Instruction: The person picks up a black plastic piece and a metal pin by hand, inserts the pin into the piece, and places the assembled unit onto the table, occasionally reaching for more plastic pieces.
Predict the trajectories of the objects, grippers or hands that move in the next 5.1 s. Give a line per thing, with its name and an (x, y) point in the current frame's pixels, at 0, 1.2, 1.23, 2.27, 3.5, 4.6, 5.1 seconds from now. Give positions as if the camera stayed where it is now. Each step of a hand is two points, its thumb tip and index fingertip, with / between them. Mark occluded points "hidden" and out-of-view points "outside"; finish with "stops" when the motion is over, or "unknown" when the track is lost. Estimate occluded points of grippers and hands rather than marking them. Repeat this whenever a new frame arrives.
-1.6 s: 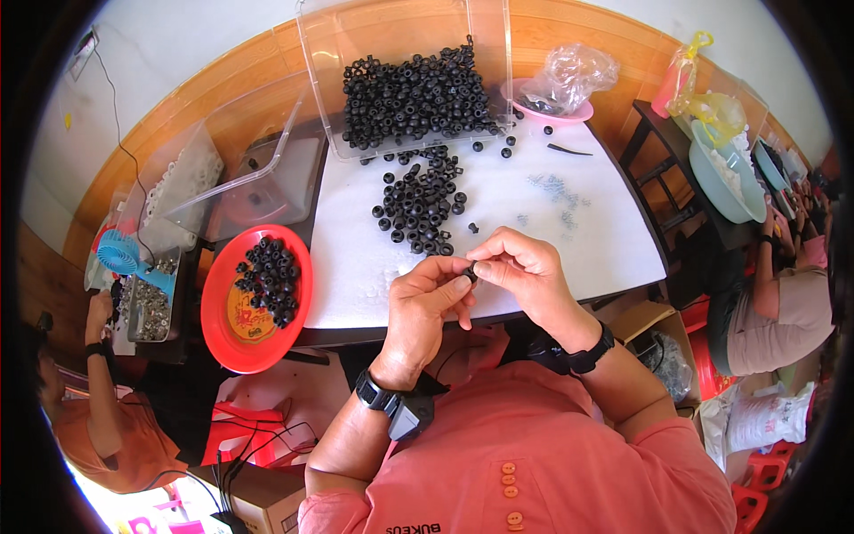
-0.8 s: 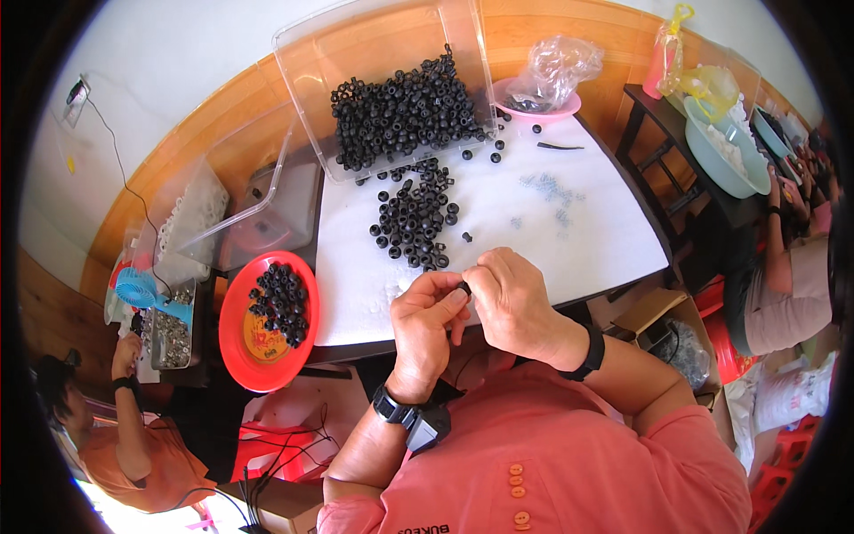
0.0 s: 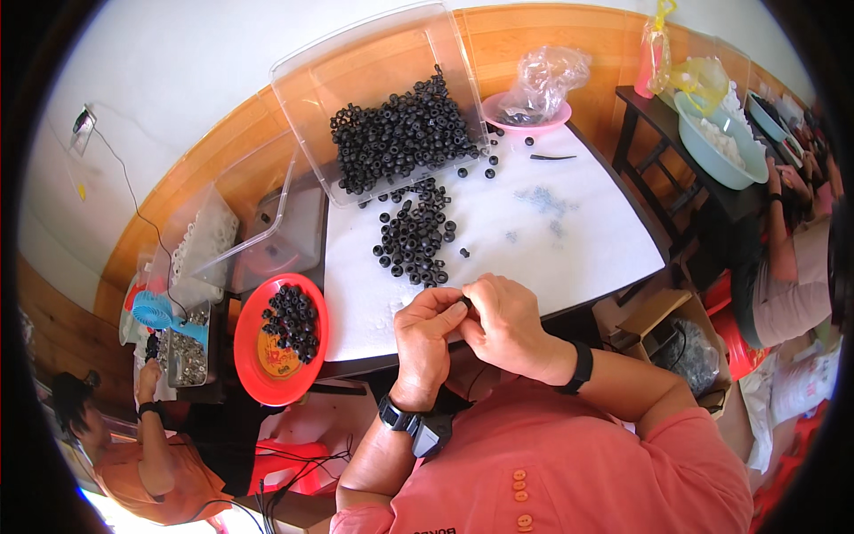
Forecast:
round black plastic bead: (466, 303) (347, 305) (347, 305) hidden hidden hidden hidden
left hand: (459, 301)/(463, 291) (346, 316)/(352, 318) (325, 316)/(329, 316) (590, 311)/(660, 264) (419, 309)/(428, 289) (495, 243)/(500, 232) (497, 264)/(491, 261)
right hand: (469, 313)/(472, 303) (496, 299)/(507, 278) (501, 290)/(514, 273) unknown

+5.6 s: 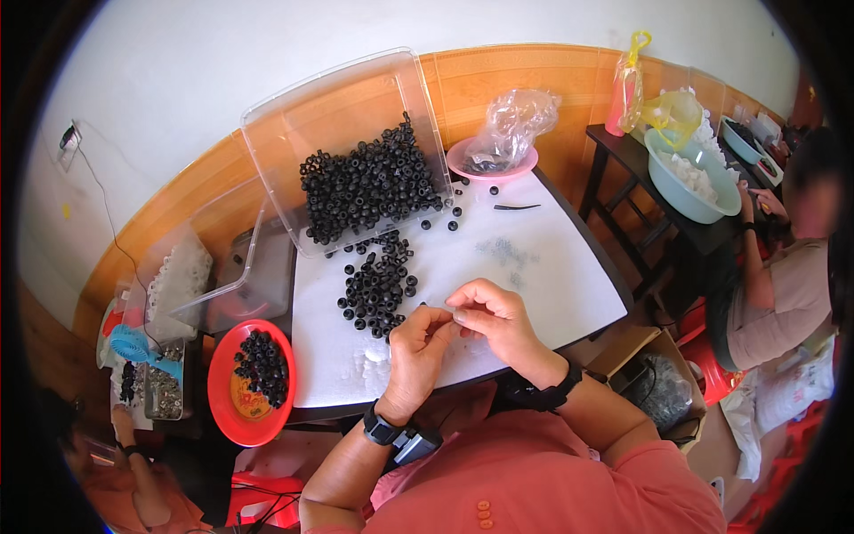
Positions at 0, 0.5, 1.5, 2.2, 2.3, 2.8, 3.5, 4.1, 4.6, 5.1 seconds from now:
thin metal pin: (451, 311) (457, 321) hidden (452, 321) (453, 322) (452, 323) (453, 323) (447, 322) (459, 325) (466, 331)
left hand: (454, 322)/(452, 319) (457, 330)/(454, 322) (433, 323)/(435, 318) (448, 327)/(448, 323) (449, 328)/(449, 323) (443, 328)/(448, 329) (440, 326)/(446, 329) (433, 322)/(445, 326) (393, 302)/(393, 298) (401, 301)/(404, 292)
right hand: (456, 312)/(452, 305) (462, 314)/(456, 303) (467, 308)/(459, 291) (460, 316)/(450, 310) (462, 317)/(452, 311) (461, 319)/(452, 305) (461, 319)/(452, 302) (453, 325)/(453, 317) (466, 329)/(468, 321) (471, 338)/(473, 327)

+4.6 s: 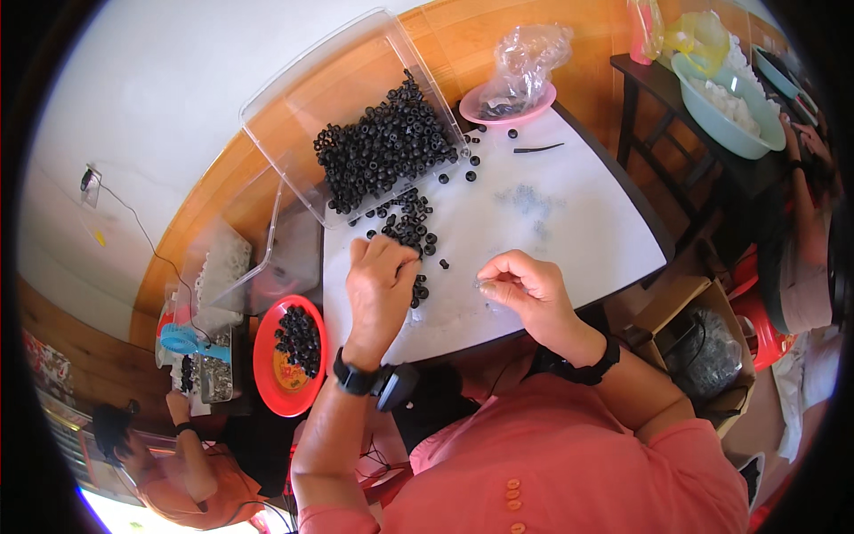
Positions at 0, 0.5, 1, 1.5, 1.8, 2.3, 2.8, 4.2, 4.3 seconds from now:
round black plastic bead: hidden (424, 253) (447, 318) (443, 317) (426, 318) (429, 315) (414, 313) (431, 309) (437, 301)
thin metal pin: (478, 284) (484, 291) (472, 308) hidden hidden hidden hidden hidden hidden
left hand: (412, 265)/(410, 261) (421, 263)/(422, 253) (442, 322)/(447, 312) (432, 316)/(450, 307) (411, 310)/(437, 309) (413, 314)/(436, 309) (397, 315)/(419, 305) (420, 311)/(436, 294) (428, 306)/(442, 291)
right hand: (485, 288)/(487, 279) (489, 297)/(491, 286) (481, 309)/(482, 298) (452, 319)/(445, 312) (442, 328)/(424, 315) (437, 307)/(431, 304) (466, 246)/(457, 244) (528, 283)/(523, 280) (531, 285)/(527, 282)

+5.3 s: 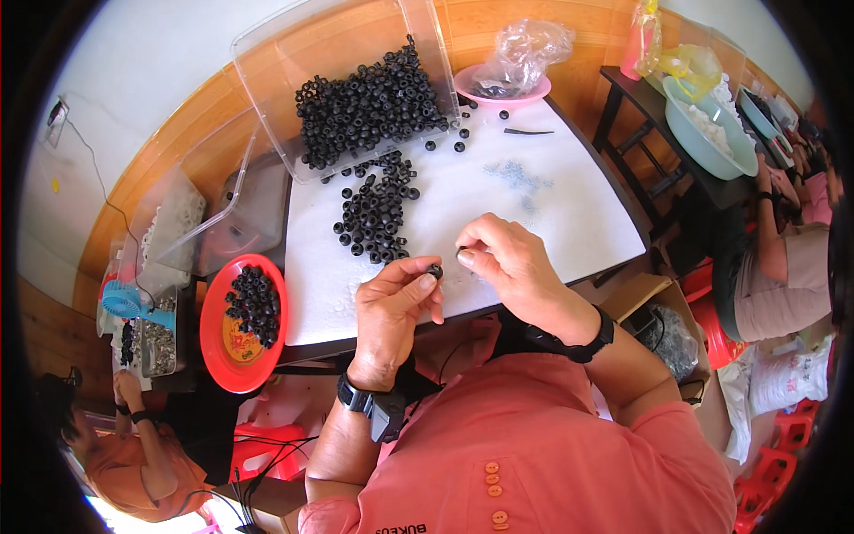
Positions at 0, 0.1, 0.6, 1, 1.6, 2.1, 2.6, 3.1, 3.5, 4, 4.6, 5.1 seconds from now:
round black plastic bead: (435, 271) (438, 271) (435, 273) (439, 275) (442, 278) (443, 284) (445, 283) (456, 281) (463, 301) (490, 282) (495, 277) (499, 274)
small black plastic plug: (462, 250) (450, 251) (431, 266) hidden hidden hidden hidden hidden hidden hidden hidden hidden
left hand: (429, 276)/(435, 260) (429, 275)/(434, 262) (429, 275)/(435, 265) (431, 277)/(434, 267) (437, 279)/(439, 269) (432, 278)/(438, 269) (437, 282)/(448, 287) (450, 281)/(457, 289) (450, 290)/(457, 298) (453, 301)/(459, 283) (488, 296)/(496, 271) (491, 285)/(493, 272)
right hand: (466, 254)/(473, 247) (454, 254)/(462, 247) (438, 265)/(445, 261) (452, 274)/(452, 269) (454, 284)/(457, 278) (440, 290)/(450, 280) (438, 295)/(453, 277) (445, 293)/(467, 282) (443, 303)/(466, 300) (487, 289)/(505, 277) (500, 279)/(507, 265) (506, 274)/(507, 267)

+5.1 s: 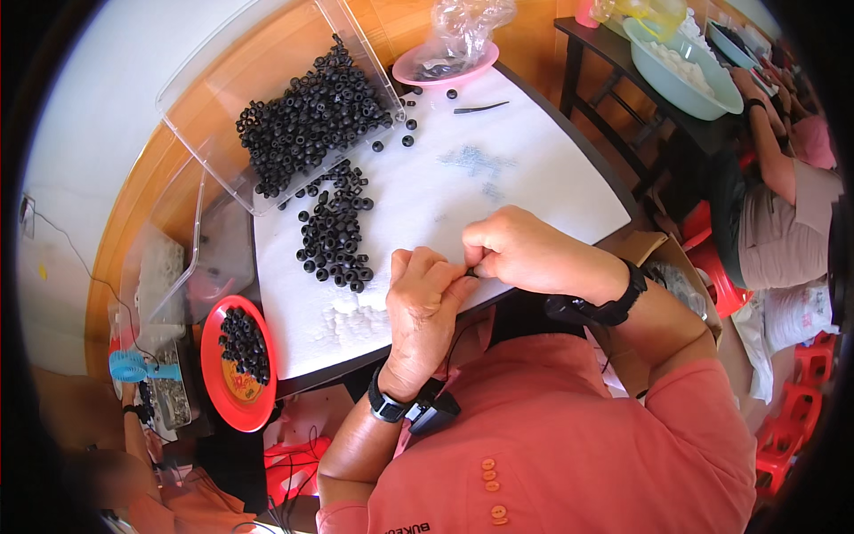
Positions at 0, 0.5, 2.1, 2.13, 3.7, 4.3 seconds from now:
left hand: (465, 285)/(463, 272) (458, 278)/(459, 271) (466, 263)/(461, 262) (468, 262)/(462, 261) (414, 256)/(413, 262) (432, 292)/(439, 286)
right hand: (478, 271)/(478, 264) (472, 269)/(472, 262) (478, 249)/(475, 247) (481, 248)/(478, 246) (487, 255)/(490, 255) (457, 292)/(440, 287)

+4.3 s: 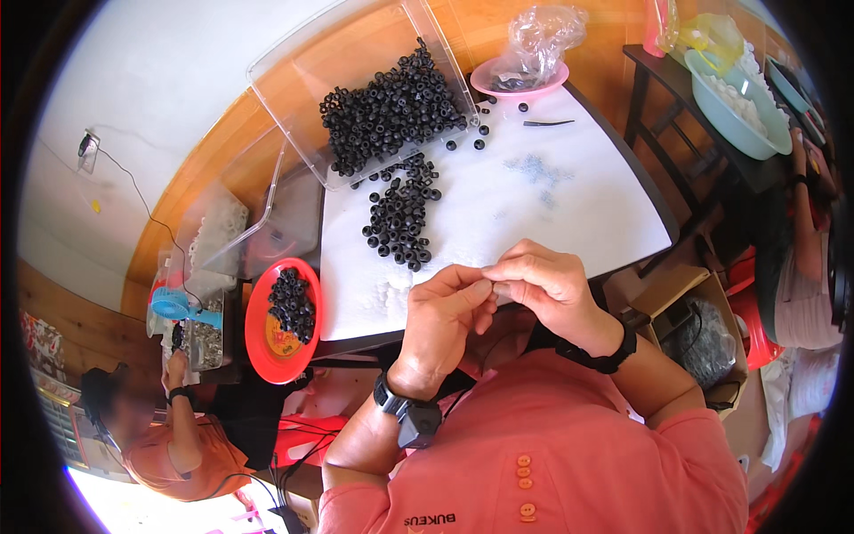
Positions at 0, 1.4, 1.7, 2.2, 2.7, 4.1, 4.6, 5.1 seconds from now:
round black plastic bead: hidden (400, 269) (401, 270) (438, 285) (437, 285) (458, 259) (461, 267) (450, 267)
thin metal pin: hidden (474, 287) (475, 284) (449, 281) hidden hidden hidden hidden
left hand: (484, 280)/(490, 276) (398, 273)/(395, 267) (400, 279)/(397, 270) (433, 291)/(431, 279) (431, 284)/(439, 274) (450, 263)/(459, 249) (455, 267)/(462, 257) (443, 265)/(452, 256)
right hand: (506, 283)/(492, 274) (481, 291)/(484, 284) (483, 288)/(484, 282) (458, 280)/(459, 274) (443, 303)/(438, 284) (472, 251)/(481, 244) (459, 251)/(468, 249) (446, 250)/(454, 255)

